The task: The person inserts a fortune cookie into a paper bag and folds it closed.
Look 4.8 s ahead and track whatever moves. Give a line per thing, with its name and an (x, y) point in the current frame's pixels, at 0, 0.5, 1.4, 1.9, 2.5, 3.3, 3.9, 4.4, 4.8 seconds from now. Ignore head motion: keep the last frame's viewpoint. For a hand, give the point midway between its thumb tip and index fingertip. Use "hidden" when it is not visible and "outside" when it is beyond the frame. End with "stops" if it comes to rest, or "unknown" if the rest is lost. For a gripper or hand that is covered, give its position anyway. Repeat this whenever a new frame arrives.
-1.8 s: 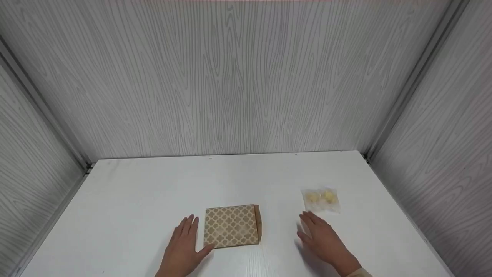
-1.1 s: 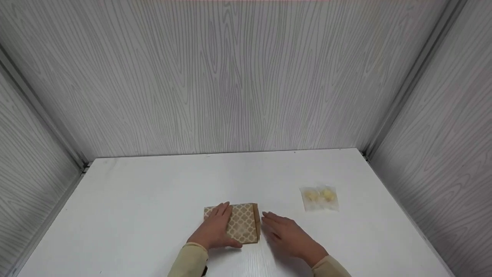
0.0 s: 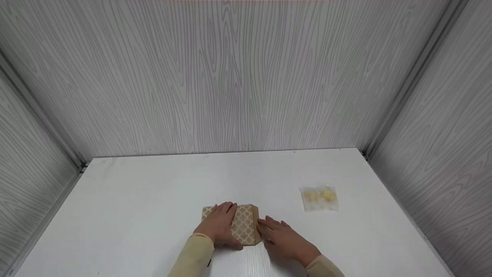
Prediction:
fortune cookie in clear wrapper: (310, 196) (310, 196) (310, 196) (310, 196) (310, 196) (308, 197) (302, 200) (293, 204) (287, 208)
right hand: (256, 229) (258, 230) (257, 231) (257, 229) (303, 189) (304, 194) (302, 195) (293, 199) (286, 203)

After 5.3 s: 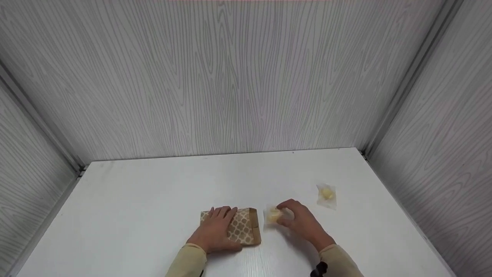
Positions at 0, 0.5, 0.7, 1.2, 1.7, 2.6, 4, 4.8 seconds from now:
fortune cookie in clear wrapper: (274, 215) (262, 220) (261, 220) (259, 221) (260, 219) (257, 220) hidden hidden
right hand: (273, 210) (262, 215) (259, 215) (256, 216) (255, 209) (257, 212) (248, 211) (253, 201)

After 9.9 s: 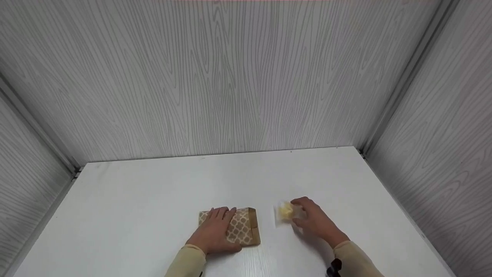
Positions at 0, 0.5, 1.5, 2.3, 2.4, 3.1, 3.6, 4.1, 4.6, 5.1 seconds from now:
fortune cookie in clear wrapper: (286, 211) (273, 221) (256, 228) hidden hidden hidden hidden hidden hidden hidden
right hand: (289, 206) (275, 217) (256, 226) (247, 225) (247, 225) (252, 228) (242, 229) (254, 216) (252, 222) (249, 223)

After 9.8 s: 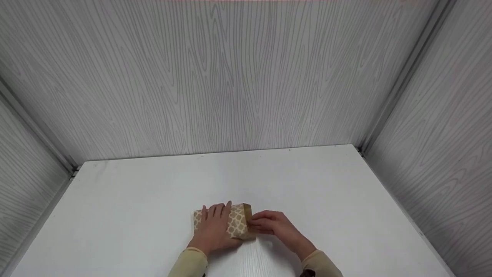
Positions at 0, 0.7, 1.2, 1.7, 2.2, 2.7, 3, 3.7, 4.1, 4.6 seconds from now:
brown patterned paper bag: (228, 222) (227, 227) (228, 227) (228, 226) (228, 225) (228, 214) (230, 213) (250, 227) (252, 230) (257, 227)
left hand: (234, 217) (235, 219) (235, 220) (235, 220) (234, 218) (232, 204) (234, 202) (237, 207) (234, 211) (238, 208)
right hand: (250, 215) (241, 217) (242, 214) (239, 215) (253, 208) (250, 211) (248, 209) (263, 207) (271, 209) (270, 207)

